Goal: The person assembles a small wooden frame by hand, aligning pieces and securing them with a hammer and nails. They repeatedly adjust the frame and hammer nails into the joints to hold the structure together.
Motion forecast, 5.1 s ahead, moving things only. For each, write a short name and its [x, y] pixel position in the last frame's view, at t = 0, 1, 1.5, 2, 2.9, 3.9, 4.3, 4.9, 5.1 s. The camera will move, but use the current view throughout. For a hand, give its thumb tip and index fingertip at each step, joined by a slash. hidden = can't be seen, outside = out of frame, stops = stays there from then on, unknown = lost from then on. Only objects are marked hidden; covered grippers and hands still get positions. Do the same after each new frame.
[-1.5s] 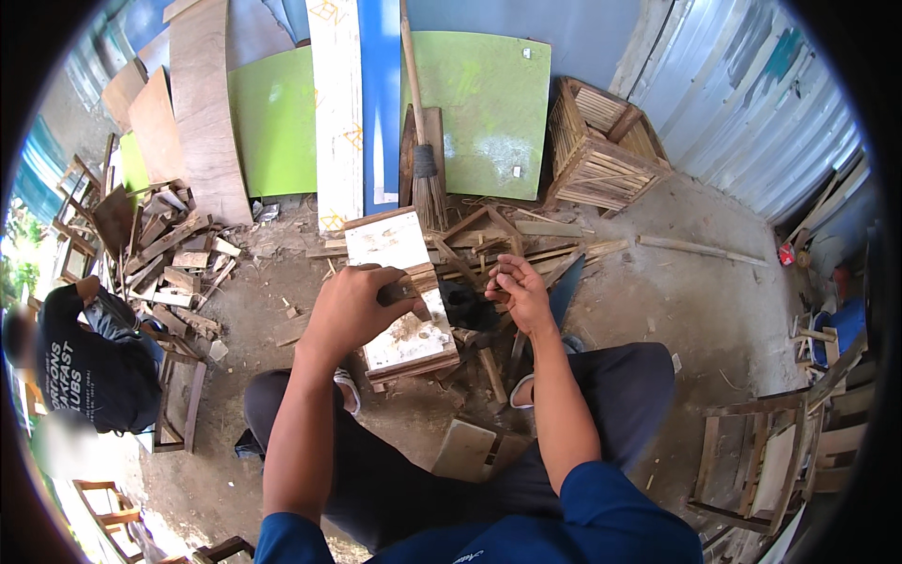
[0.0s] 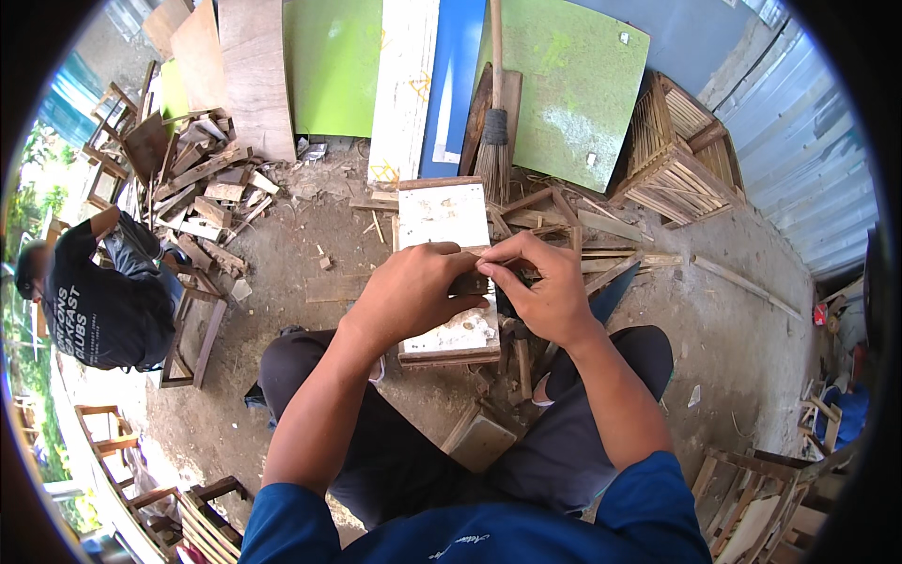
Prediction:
L-shaped wooden frame: [468, 282] [468, 286] [471, 282] [475, 281] [462, 269] [446, 281] [441, 288] [455, 272] [456, 267]
left hand: [480, 302]/[472, 273] [477, 302]/[468, 280] [480, 301]/[472, 274] [483, 301]/[471, 275] [471, 265]/[468, 239] [457, 243]/[447, 239] [455, 250]/[444, 248] [459, 233]/[452, 231] [461, 231]/[455, 226]
right hand: [484, 268]/[488, 257] [488, 274]/[486, 268] [499, 272]/[499, 270] [495, 269]/[498, 264] [491, 251]/[487, 245] [484, 304]/[497, 312] [518, 327]/[516, 325] [492, 328]/[498, 318] [494, 324]/[500, 312]

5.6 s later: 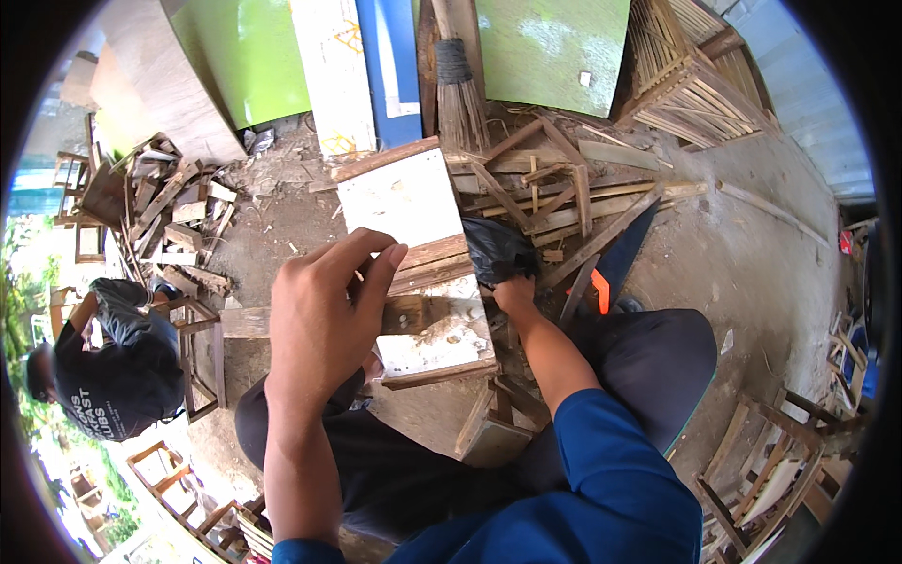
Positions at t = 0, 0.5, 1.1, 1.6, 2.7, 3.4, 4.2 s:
L-shaped wooden frame: [395, 314] [409, 307] [439, 344] [428, 323] [430, 332] [441, 318] [445, 335]
small metal nail: hidden hidden [587, 288] [444, 321] [439, 316] [450, 308] [449, 310]
left hand: [395, 251]/[387, 256] [423, 335]/[423, 277] [449, 367]/[454, 325] [444, 344]/[438, 300] [431, 338]/[441, 300] [442, 318]/[444, 286] [454, 312]/[449, 290]
right hand: [495, 288]/[500, 273] [517, 265]/[521, 257] [588, 289]/[589, 266] [462, 328]/[461, 322] [462, 324]/[455, 326] [474, 313]/[463, 316] [466, 325]/[458, 322]

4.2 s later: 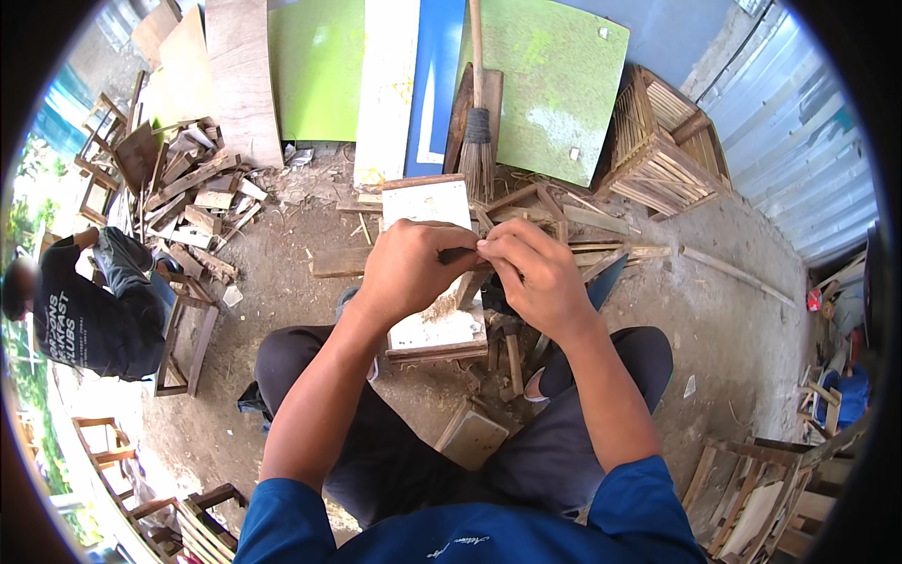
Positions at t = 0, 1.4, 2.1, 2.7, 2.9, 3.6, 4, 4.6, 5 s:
claw hammer with wooden handle: [514, 357] [513, 364] [587, 274] [554, 264] [560, 257] [558, 279] [555, 273] [546, 283] [599, 274]
left hand: [477, 257]/[474, 245] [471, 264]/[471, 252] [479, 265]/[477, 251] [482, 269]/[479, 259] [480, 268]/[481, 257] [470, 282]/[471, 255] stops
right hand: [488, 255]/[486, 246] [503, 343]/[513, 341] [579, 306]/[582, 258] [555, 295]/[554, 250] [565, 288]/[563, 251] [560, 306]/[563, 262] [553, 306]/[559, 265] [554, 306]/[562, 255] [593, 310]/[599, 254]

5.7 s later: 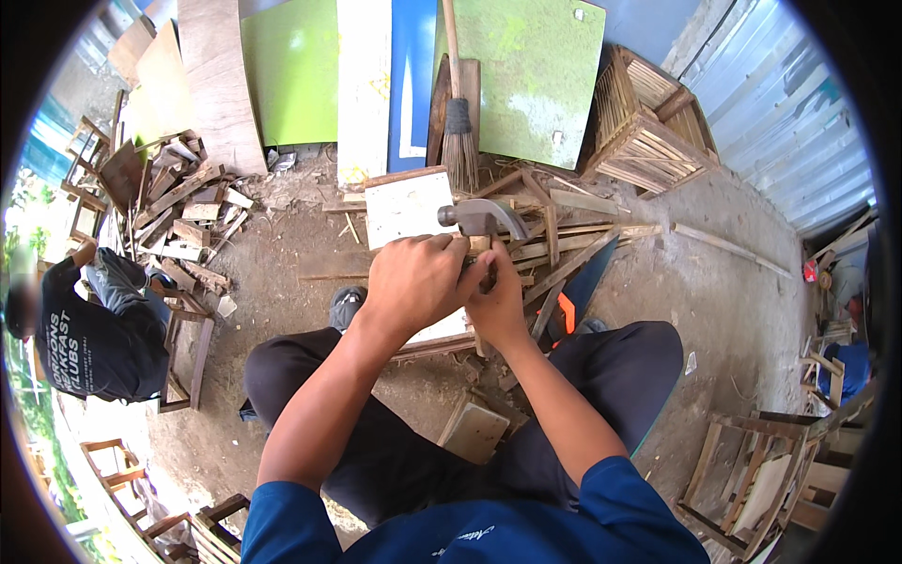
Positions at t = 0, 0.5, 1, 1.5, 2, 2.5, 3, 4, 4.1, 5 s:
L-shaped wooden frame: [472, 265] [482, 269] [482, 271] [466, 259] [461, 254] [457, 259] [457, 260] [462, 263] [456, 261] [463, 216]
claw hammer with wooden handle: [481, 240] [484, 237] [483, 237] [490, 251] [568, 255] [525, 259] [575, 267] [637, 239] [511, 281] [621, 248]
left hand: [481, 259]/[455, 260] [488, 253]/[459, 262] [481, 259]/[464, 253] [464, 278]/[453, 247] [464, 275]/[453, 246] [464, 277]/[453, 254] [462, 276]/[455, 253] [460, 280]/[446, 262] [457, 276]/[443, 256] [418, 203]/[446, 213]
right hand: [461, 272]/[472, 246] [466, 271]/[480, 239] [463, 278]/[481, 239] [463, 282]/[476, 253] [570, 295]/[568, 244] [537, 291]/[539, 240] [553, 302]/[555, 237] [599, 296]/[620, 203] [533, 296]/[534, 233] [616, 240]/[606, 234]

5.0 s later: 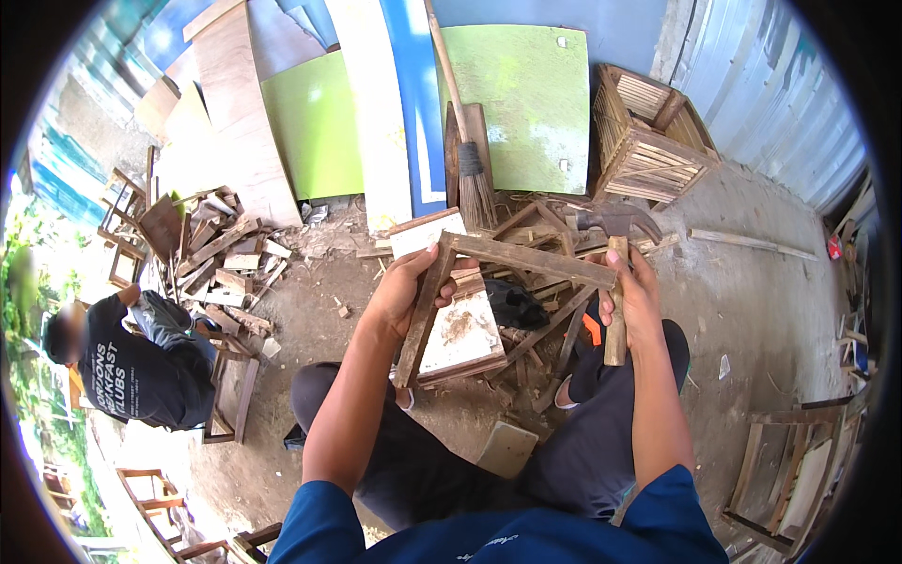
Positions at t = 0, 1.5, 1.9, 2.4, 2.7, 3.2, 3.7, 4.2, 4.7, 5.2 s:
L-shaped wooden frame: [472, 248] [478, 255] [483, 248] [489, 251] [491, 248] [413, 224] [419, 226] [433, 221] [432, 200] [407, 186]
claw hammer with wooden handle: [617, 257] [602, 256] [610, 250] [614, 247] [617, 250] [589, 348] [544, 376] [529, 391] stops
short wooden strip: hidden hidden hidden hidden hidden [572, 335] [572, 335] [572, 335] [557, 283] [601, 197]
left hand: [432, 241]/[459, 247] [408, 236]/[447, 244] [427, 228]/[458, 256] [456, 232]/[457, 266] [460, 229]/[460, 261] [401, 226]/[399, 243] [403, 226]/[400, 247] [417, 221]/[414, 238] [415, 198]/[412, 214] [390, 189]/[391, 206]
right hand: [609, 250]/[603, 247] [601, 256]/[583, 246] [616, 248]/[595, 242] [603, 257]/[600, 245] [610, 244]/[601, 245] [575, 346]/[576, 347] [543, 382]/[549, 360] [541, 335]/[544, 332] [554, 290]/[572, 275] [583, 206]/[594, 208]

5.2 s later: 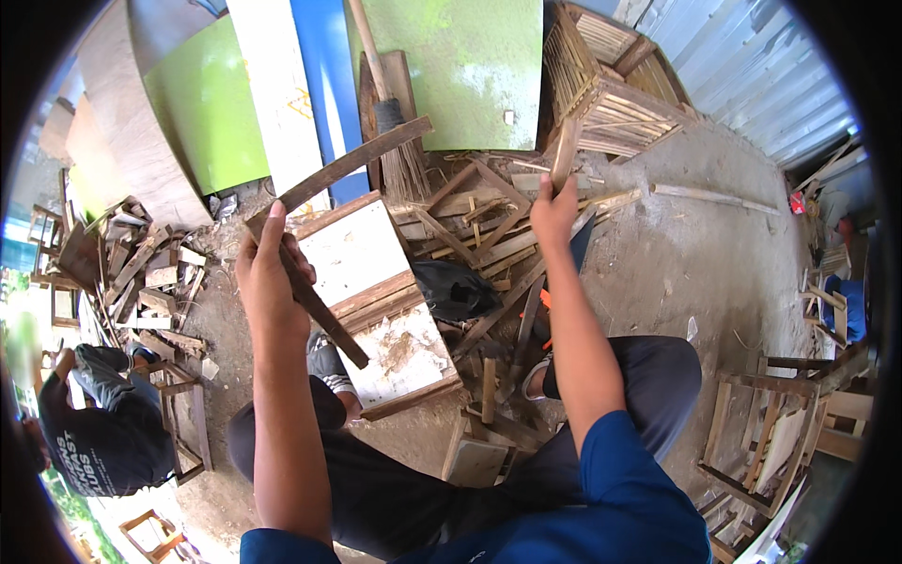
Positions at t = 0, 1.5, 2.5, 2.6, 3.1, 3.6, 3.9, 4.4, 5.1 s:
L-shaped wooden frame: [299, 195] [331, 241] [350, 247] [357, 257] [365, 252] [353, 256] [352, 255] [360, 254] [362, 255]
short wooden strip: [562, 162] [539, 319] [538, 326] [537, 342] [536, 340] [540, 341] [545, 339] [562, 329] [562, 327]
left hand: [275, 205]/[282, 227] [267, 253]/[299, 282] [289, 254]/[313, 282] [296, 255]/[319, 287] [298, 252]/[323, 287] [273, 254]/[331, 284] [265, 254]/[333, 281] [274, 252]/[318, 295] [280, 250]/[324, 294]
right hand: [540, 174]/[553, 174] [533, 300]/[526, 254] [537, 297]/[531, 254] [538, 293]/[533, 250] [534, 287]/[534, 236] [543, 288]/[542, 236] [546, 286]/[545, 234] [565, 277]/[560, 225] [565, 272]/[565, 218]

